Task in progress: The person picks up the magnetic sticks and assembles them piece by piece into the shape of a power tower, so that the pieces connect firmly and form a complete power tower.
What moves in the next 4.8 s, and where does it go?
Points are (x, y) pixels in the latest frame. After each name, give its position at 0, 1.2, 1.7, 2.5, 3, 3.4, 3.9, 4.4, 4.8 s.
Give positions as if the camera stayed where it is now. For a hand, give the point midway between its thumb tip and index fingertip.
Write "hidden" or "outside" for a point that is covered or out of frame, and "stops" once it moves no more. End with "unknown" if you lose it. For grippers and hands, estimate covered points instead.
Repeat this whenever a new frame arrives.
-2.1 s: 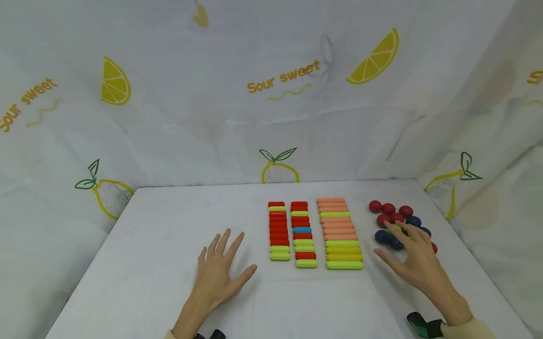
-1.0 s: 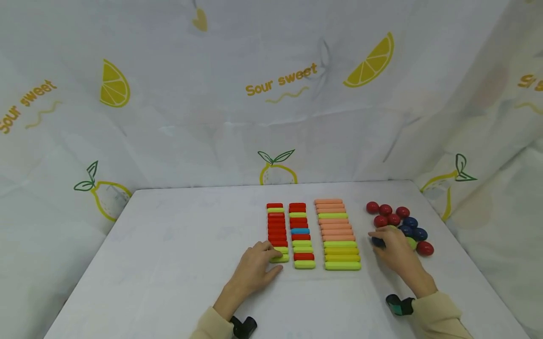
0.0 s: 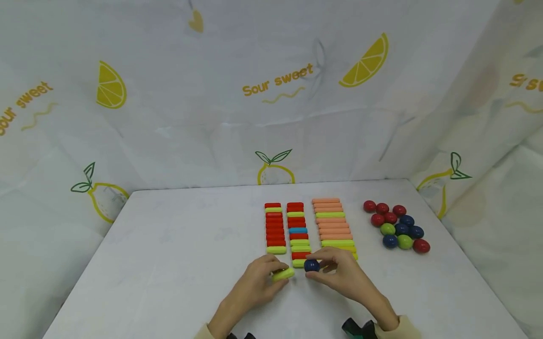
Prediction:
short lime magnetic stick: (283, 274) (281, 297) (276, 296) (273, 285) (271, 280) (265, 278) (263, 281) (269, 281) (270, 281)
short lime magnetic stick: (277, 250) (277, 250) (277, 250) (277, 250) (277, 250) (277, 250) (274, 249) (275, 257) (271, 262)
dark blue magnetic ball: (311, 266) (280, 278) (258, 290) (258, 287) (256, 286) (256, 301) (269, 301) (284, 294) (285, 292)
dark blue magnetic ball: (390, 241) (390, 241) (389, 241) (309, 260) (287, 270) (273, 263) (257, 261) (255, 269) (255, 269)
left hand: (296, 278) (291, 283) (283, 299) (283, 291) (281, 286) (279, 269) (271, 267) (272, 272) (272, 273)
right hand: (313, 268) (378, 238) (395, 244) (312, 261) (288, 272) (277, 264) (282, 254) (281, 262) (277, 266)

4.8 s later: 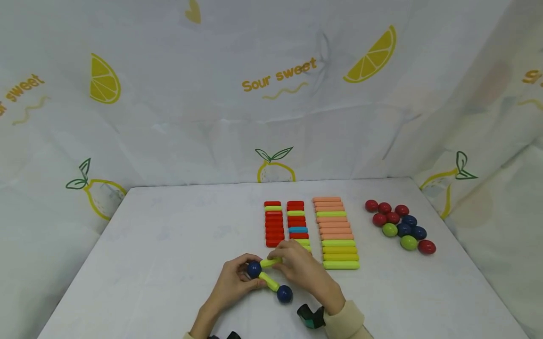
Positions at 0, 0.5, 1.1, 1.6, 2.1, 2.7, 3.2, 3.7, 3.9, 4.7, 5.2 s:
short lime magnetic stick: (269, 282) (270, 283) (271, 284) (271, 285) (270, 287) (268, 287) (257, 284) (254, 281) (256, 280) (264, 294) (264, 289)
short lime magnetic stick: (271, 263) (267, 268) (269, 269) (269, 270) (266, 272) (262, 267) (251, 264) (245, 266) (246, 265) (257, 272) (257, 271)
dark blue magnetic ball: (284, 294) (287, 290) (288, 292) (288, 292) (287, 292) (285, 292) (274, 288) (272, 281) (274, 279) (284, 294) (283, 291)
dark blue magnetic ball: (254, 269) (252, 275) (252, 276) (252, 276) (250, 280) (249, 278) (238, 275) (236, 275) (237, 276) (249, 296) (249, 283)
red magnetic ball: (427, 247) (427, 247) (427, 247) (427, 246) (319, 227) (276, 254) (266, 252) (257, 250) (256, 249) (268, 260) (267, 256)
short red magnetic stick: (274, 243) (274, 243) (274, 243) (274, 243) (274, 243) (274, 243) (273, 242) (274, 250) (272, 253) (275, 277) (275, 272)
left hand: (271, 274) (274, 276) (275, 277) (275, 278) (275, 278) (273, 273) (263, 267) (261, 264) (262, 263) (270, 271) (276, 271)
right hand: (276, 267) (284, 261) (436, 241) (435, 244) (324, 231) (279, 259) (276, 244) (278, 256) (274, 256) (279, 292) (281, 290)

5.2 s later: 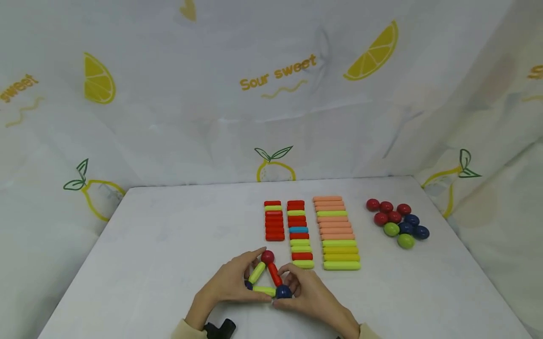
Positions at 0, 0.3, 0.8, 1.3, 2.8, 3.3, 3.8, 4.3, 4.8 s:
short lime magnetic stick: (264, 291) (260, 291) (257, 286) (257, 286) (257, 286) (257, 286) (258, 287) (260, 296) (263, 278)
short lime magnetic stick: (257, 272) (252, 273) (248, 270) (248, 270) (248, 270) (248, 270) (248, 271) (245, 283) (245, 280)
dark blue magnetic ball: (283, 293) (279, 291) (276, 287) (276, 287) (276, 287) (276, 287) (276, 288) (278, 288) (271, 264)
dark blue magnetic ball: (249, 285) (245, 287) (241, 284) (241, 284) (241, 284) (241, 284) (239, 286) (241, 305) (254, 297)
red magnetic ball: (267, 257) (262, 257) (258, 254) (258, 254) (258, 254) (258, 254) (256, 255) (248, 264) (237, 264)
short red magnetic stick: (275, 274) (269, 274) (265, 269) (265, 269) (265, 269) (265, 269) (265, 269) (261, 275) (253, 263)
short red magnetic stick: (275, 237) (275, 237) (272, 238) (257, 241) (255, 247) (255, 247) (253, 248) (245, 258) (233, 257)
short red magnetic stick: (275, 232) (275, 232) (275, 232) hidden (271, 238) (270, 277) (276, 280) (277, 281) (271, 255)
left hand: (276, 272) (272, 275) (268, 273) (267, 271) (267, 271) (266, 268) (263, 270) (252, 264) (244, 267)
right hand: (281, 292) (280, 261) (276, 244) (262, 244) (276, 242) (275, 281) (282, 282) (279, 234) (275, 237)

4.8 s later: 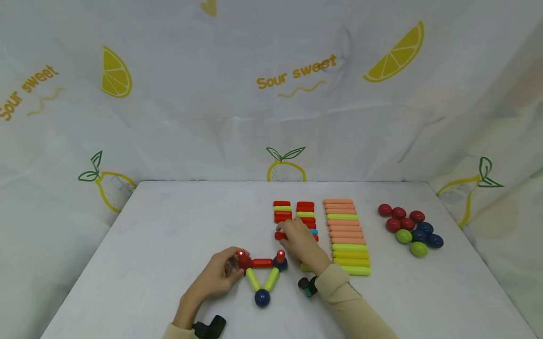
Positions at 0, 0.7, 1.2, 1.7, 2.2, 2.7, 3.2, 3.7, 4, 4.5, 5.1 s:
short lime magnetic stick: (271, 279) (272, 248) (275, 252) (277, 259) stops
short lime magnetic stick: (253, 280) (267, 265) (268, 268) (267, 275) stops
dark blue magnetic ball: (280, 265) (264, 237) (266, 239) (269, 245) stops
dark blue magnetic ball: (262, 298) (283, 265) (286, 269) (286, 277) stops
red magnetic ball: (245, 263) (249, 267) (250, 269) (250, 274) stops
short red magnetic stick: (262, 263) (257, 251) (259, 253) (260, 259) stops
short red magnetic stick: (242, 256) (247, 260) (248, 262) (248, 269) stops
short red magnetic stick: (281, 256) (264, 227) (266, 230) (269, 236) stops
short red magnetic stick: (282, 235) (283, 253) (286, 260) (288, 269) stops
green magnetic ball: (418, 250) (418, 250) (418, 250) (418, 246) (383, 231) (271, 228) stops
green magnetic ball: (403, 236) (403, 236) (403, 236) (403, 236) (403, 236) (403, 236) (403, 236) (404, 233) (403, 239) (319, 243) (287, 265)
left hand: (252, 266) (257, 270) (258, 272) (257, 277) stops
right hand: (284, 237) (285, 257) (301, 255) (415, 239) (384, 231) (273, 233) (300, 217) (404, 230) (409, 240) (320, 246) (298, 257)

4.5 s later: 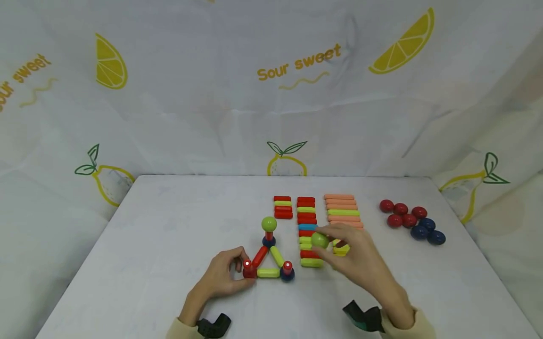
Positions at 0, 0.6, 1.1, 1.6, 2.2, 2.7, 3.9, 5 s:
green magnetic ball: (320, 240) (287, 261) (287, 261) (287, 261) (287, 261) (287, 261) (287, 261) hidden
red magnetic ball: (395, 220) (395, 220) (394, 219) (392, 225) (257, 253) (247, 264) stops
long lime magnetic stick: (353, 267) (353, 267) (353, 267) (353, 267) (353, 267) (353, 267) (347, 269) (267, 268)
right hand: (321, 243) (299, 254) (392, 216) (393, 226) (259, 258) (247, 269) (340, 272) (262, 271)

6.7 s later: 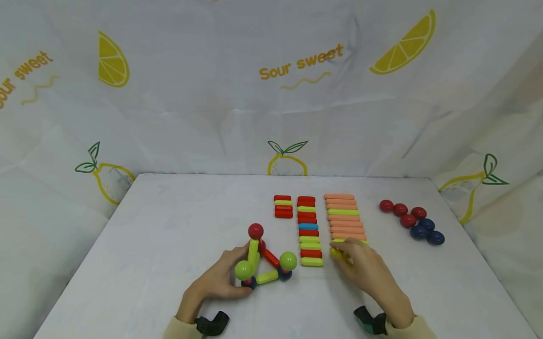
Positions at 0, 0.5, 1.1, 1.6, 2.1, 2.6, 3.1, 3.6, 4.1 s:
short lime magnetic stick: (267, 277) (268, 276) (263, 275) (267, 275) (271, 276) (262, 267) hidden hidden hidden
dark blue magnetic ball: (284, 274) (286, 283) hidden hidden (290, 280) (280, 278) (273, 288) (251, 277) (254, 290)
dark blue magnetic ball: (249, 283) (251, 276) (251, 274) (251, 274) (252, 274) (248, 260) (242, 262) hidden hidden
red magnetic ball: (259, 246) (266, 244) (274, 241) (274, 241) (274, 243) (279, 240) (277, 248) (278, 254) (291, 289)
short red magnetic stick: (271, 258) (277, 256) hidden hidden (280, 257) (280, 252) (275, 262) (264, 266) (272, 289)
short red magnetic stick: (286, 270) hidden hidden hidden hidden hidden hidden hidden (250, 287)
short red magnetic stick: (247, 281) (249, 272) (249, 269) (250, 271) (251, 272) (247, 256) hidden hidden hidden
green magnetic ball: (288, 261) hidden hidden hidden (291, 269) (280, 268) (270, 279) (240, 268) (243, 278)
green magnetic ball: (243, 270) (246, 261) (246, 259) (248, 261) (249, 262) (245, 244) (239, 249) (240, 227) (266, 239)
red magnetic ball: (255, 231) (269, 228) (271, 228) (271, 228) (271, 228) (278, 224) (276, 233) (277, 239) (292, 275)
long lime magnetic stick: (253, 253) (258, 249) (263, 244) (263, 244) (263, 246) (264, 239) (259, 247) (258, 241) (278, 263)
long yellow magnetic stick: (342, 254) (263, 255) (267, 267) (269, 267) (270, 270) (262, 259) (253, 265) (245, 249) (259, 265)
long yellow magnetic stick: (351, 250) (351, 250) (351, 250) (351, 250) (351, 250) (345, 249) (344, 250) (343, 252) (304, 237)
left hand: (260, 266) (262, 274) (262, 273) (254, 262) (260, 269) (255, 254) (256, 262) (257, 260) (270, 275)
right hand: (336, 256) (262, 258) (263, 268) (263, 270) (286, 244) (345, 249) (346, 257) (343, 259) (304, 242)

